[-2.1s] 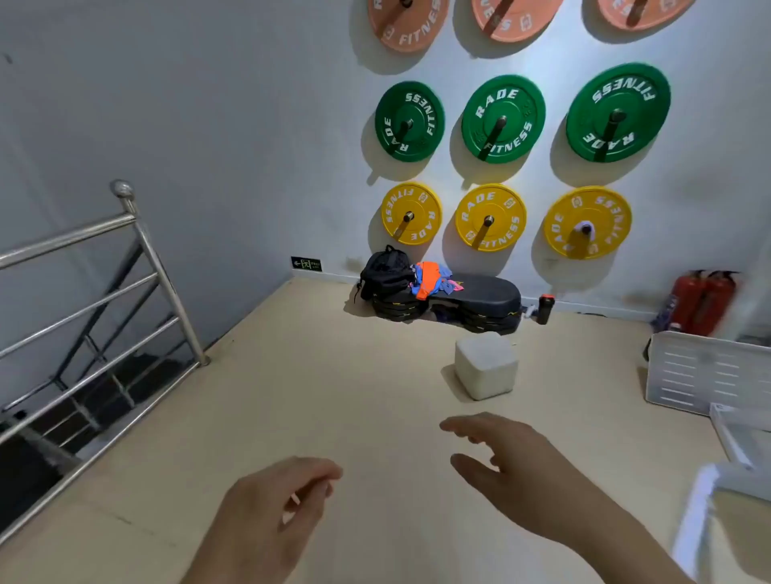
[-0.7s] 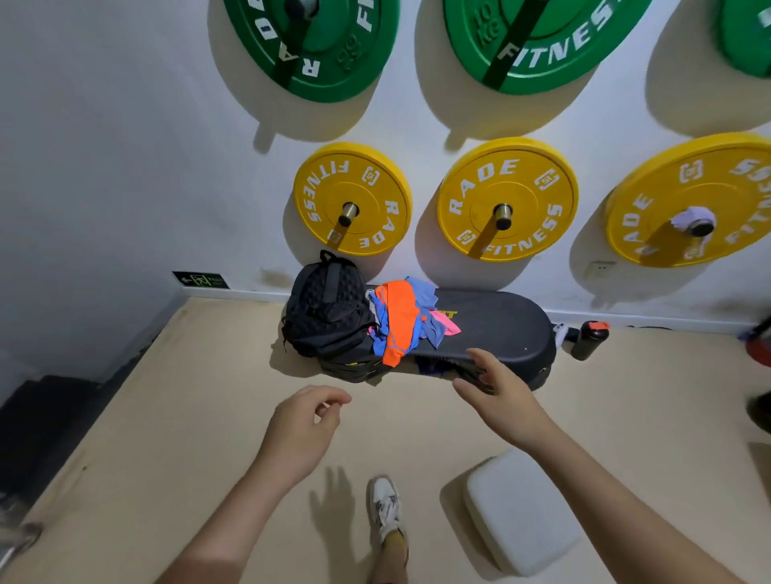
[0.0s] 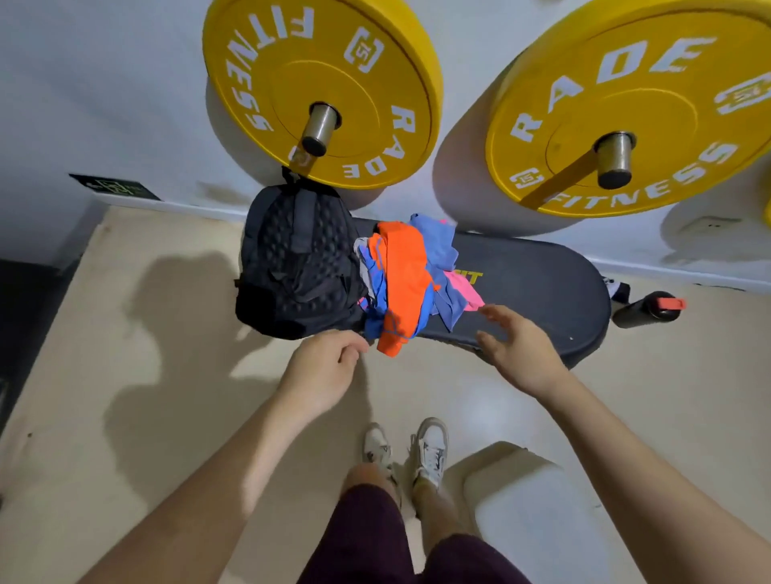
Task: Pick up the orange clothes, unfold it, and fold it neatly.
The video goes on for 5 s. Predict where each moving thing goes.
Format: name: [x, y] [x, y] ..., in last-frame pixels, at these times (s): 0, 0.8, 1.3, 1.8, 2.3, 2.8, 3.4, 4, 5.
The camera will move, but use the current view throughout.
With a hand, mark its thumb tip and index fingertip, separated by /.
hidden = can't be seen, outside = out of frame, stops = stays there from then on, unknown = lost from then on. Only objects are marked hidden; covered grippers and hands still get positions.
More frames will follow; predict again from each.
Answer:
orange T-shirt: [402, 279] [402, 259] [404, 262] [422, 263] [481, 304] [568, 300] [537, 324] [516, 321] [543, 314]
left hand: [347, 346]/[366, 346] [416, 307]/[408, 289] [445, 284]/[445, 288] [456, 282]/[453, 276] [499, 294]/[490, 309] [558, 298]/[556, 301] [573, 297]/[555, 315] [545, 292]/[548, 311] [526, 274]/[541, 293]
right hand: [478, 334]/[479, 310] [440, 284]/[439, 265] [441, 277]/[440, 258] [451, 268]/[447, 272] [522, 280]/[528, 282] [591, 273]/[594, 290] [575, 319]/[571, 299] [538, 320]/[548, 322] [599, 310]/[591, 303]

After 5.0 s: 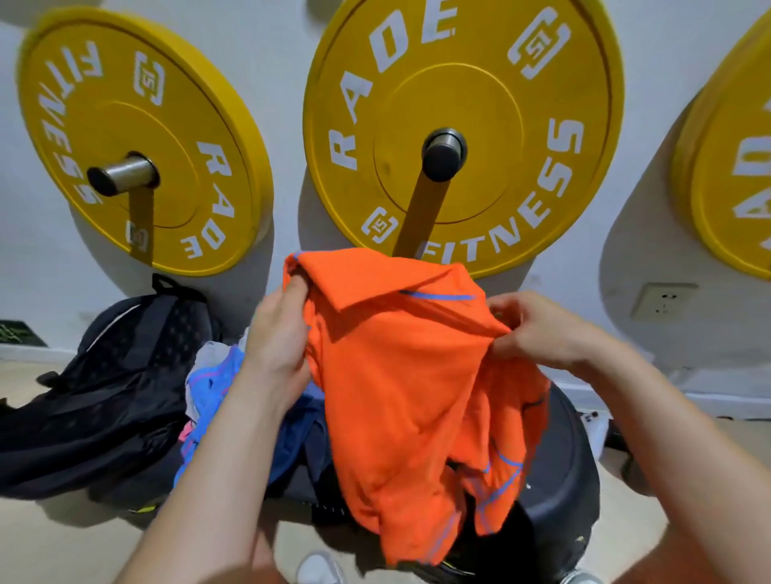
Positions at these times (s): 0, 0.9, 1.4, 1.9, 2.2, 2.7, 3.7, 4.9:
orange T-shirt: [413, 391] [433, 430] [441, 469] outside [582, 537] outside [448, 413] [446, 399]
left hand: [312, 267]/[338, 294] [383, 321]/[410, 319] [365, 376]/[336, 374] [452, 395]/[445, 301] [424, 445]/[430, 420] [354, 581]/[366, 411] [384, 325]/[368, 339] [373, 322]/[369, 325]
right hand: [488, 355]/[466, 339] [490, 364]/[460, 335] [582, 304]/[560, 295] [528, 337]/[502, 319] [597, 238]/[570, 230] outside/[751, 270] [508, 338]/[520, 348] [502, 332]/[505, 339]

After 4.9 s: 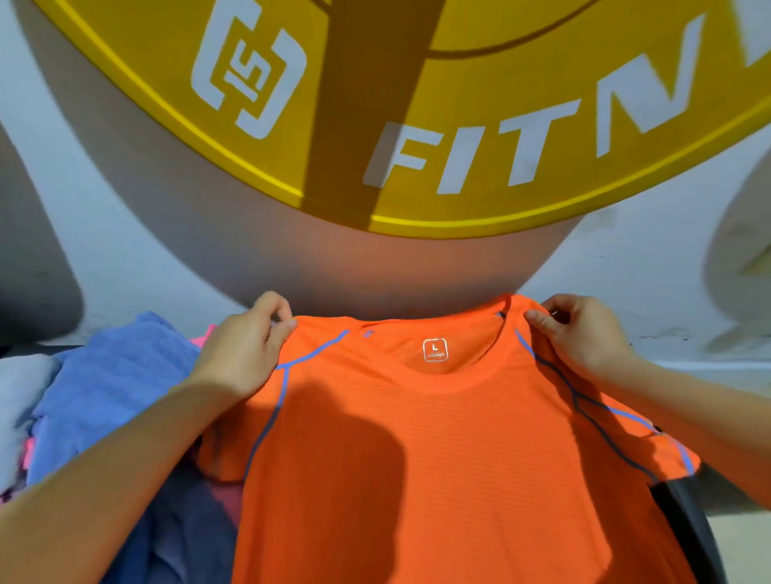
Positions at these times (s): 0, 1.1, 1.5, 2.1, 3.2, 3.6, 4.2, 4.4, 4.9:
orange T-shirt: [446, 470] [423, 484] [474, 488] [435, 437] outside outside [456, 517] [452, 514] [425, 502]
left hand: [292, 314]/[285, 322] [205, 365]/[220, 325] [492, 419]/[503, 397] [642, 491]/[642, 472] outside/[225, 573] outside/[91, 563] [222, 374]/[225, 368] [229, 375]/[227, 366] [276, 366]/[276, 328]
right hand: [527, 312]/[532, 324] [427, 402]/[427, 369] [627, 381]/[621, 359] [614, 378]/[629, 387] outside/[550, 502] outside/[379, 552] outside/[306, 516] [290, 541]/[304, 472] [267, 354]/[255, 367]

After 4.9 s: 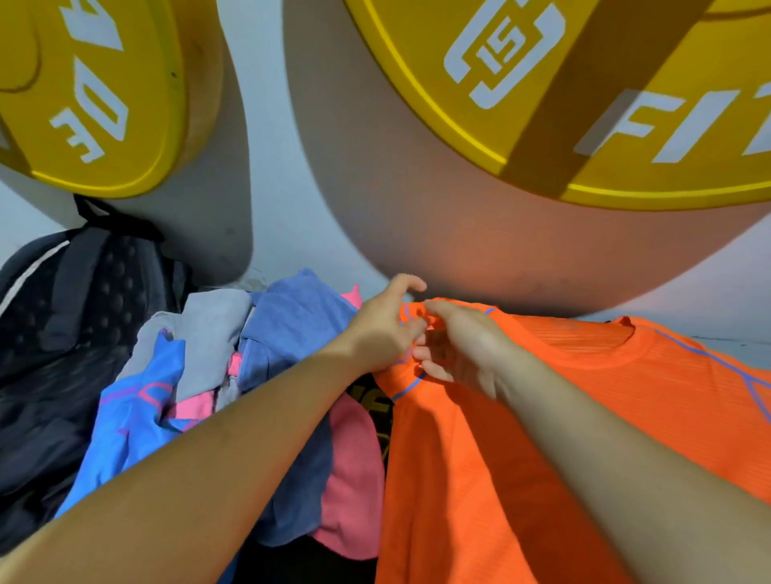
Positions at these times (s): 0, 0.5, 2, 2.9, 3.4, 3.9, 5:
orange T-shirt: [578, 464] [566, 467] [577, 465] [563, 444] [560, 452] [536, 457] [536, 432]
left hand: [424, 323]/[424, 290] [406, 341]/[396, 290] [417, 398]/[441, 377] [395, 329]/[406, 302] [438, 378]/[419, 349] outside [740, 384]/[734, 356]
right hand: [420, 311]/[411, 321] [424, 324]/[411, 329] [485, 340]/[464, 311] [435, 354]/[442, 325] [515, 353]/[498, 313] outside [722, 303]/[722, 302]

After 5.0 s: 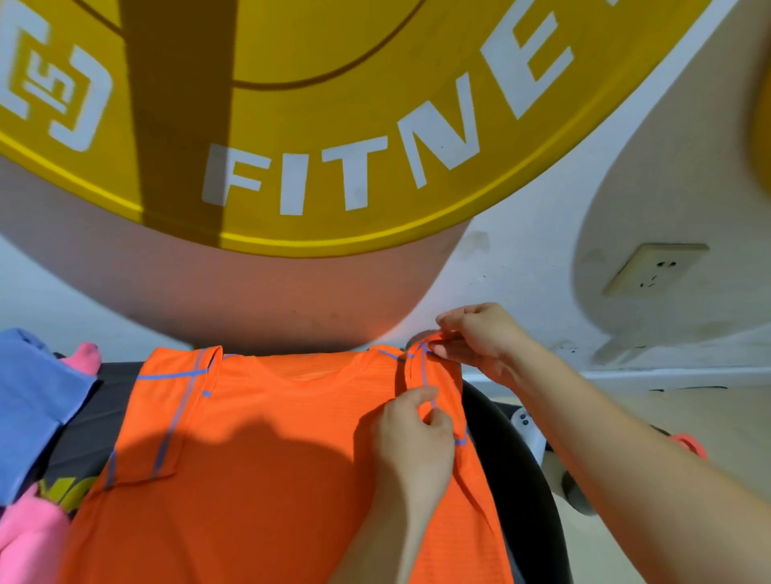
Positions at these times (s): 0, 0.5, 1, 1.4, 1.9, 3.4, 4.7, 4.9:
orange T-shirt: [295, 482] [301, 480] [321, 561] outside outside outside [307, 581] outside
left hand: [438, 402]/[440, 375] [458, 471]/[420, 432] [96, 572]/[131, 546] outside outside outside outside outside
right hand: [440, 327]/[437, 327] [416, 371]/[411, 345] [346, 477]/[364, 436] outside outside outside outside outside

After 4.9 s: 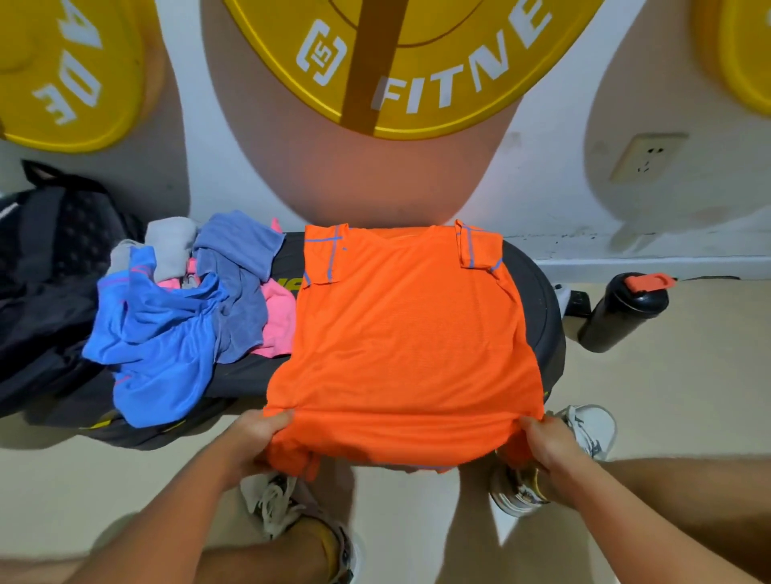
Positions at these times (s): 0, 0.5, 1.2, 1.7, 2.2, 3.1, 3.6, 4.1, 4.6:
orange T-shirt: [406, 349] [406, 348] [401, 380] [403, 313] [401, 289] [399, 284] [398, 291] [372, 292] [369, 295]
left hand: [299, 413]/[295, 424] [259, 414]/[265, 413] [195, 476]/[204, 490] [159, 350]/[216, 303] [279, 228]/[282, 244] [285, 289]/[292, 287] [273, 313]/[270, 314] [346, 311]/[352, 312] [462, 349]/[461, 351]
right hand: [519, 414]/[520, 429] [548, 386]/[565, 379] [611, 475]/[620, 486] [597, 330]/[561, 300] [514, 201]/[507, 216] [411, 262]/[414, 243] [380, 319]/[376, 295] [466, 274]/[480, 266] [461, 254]/[468, 254]

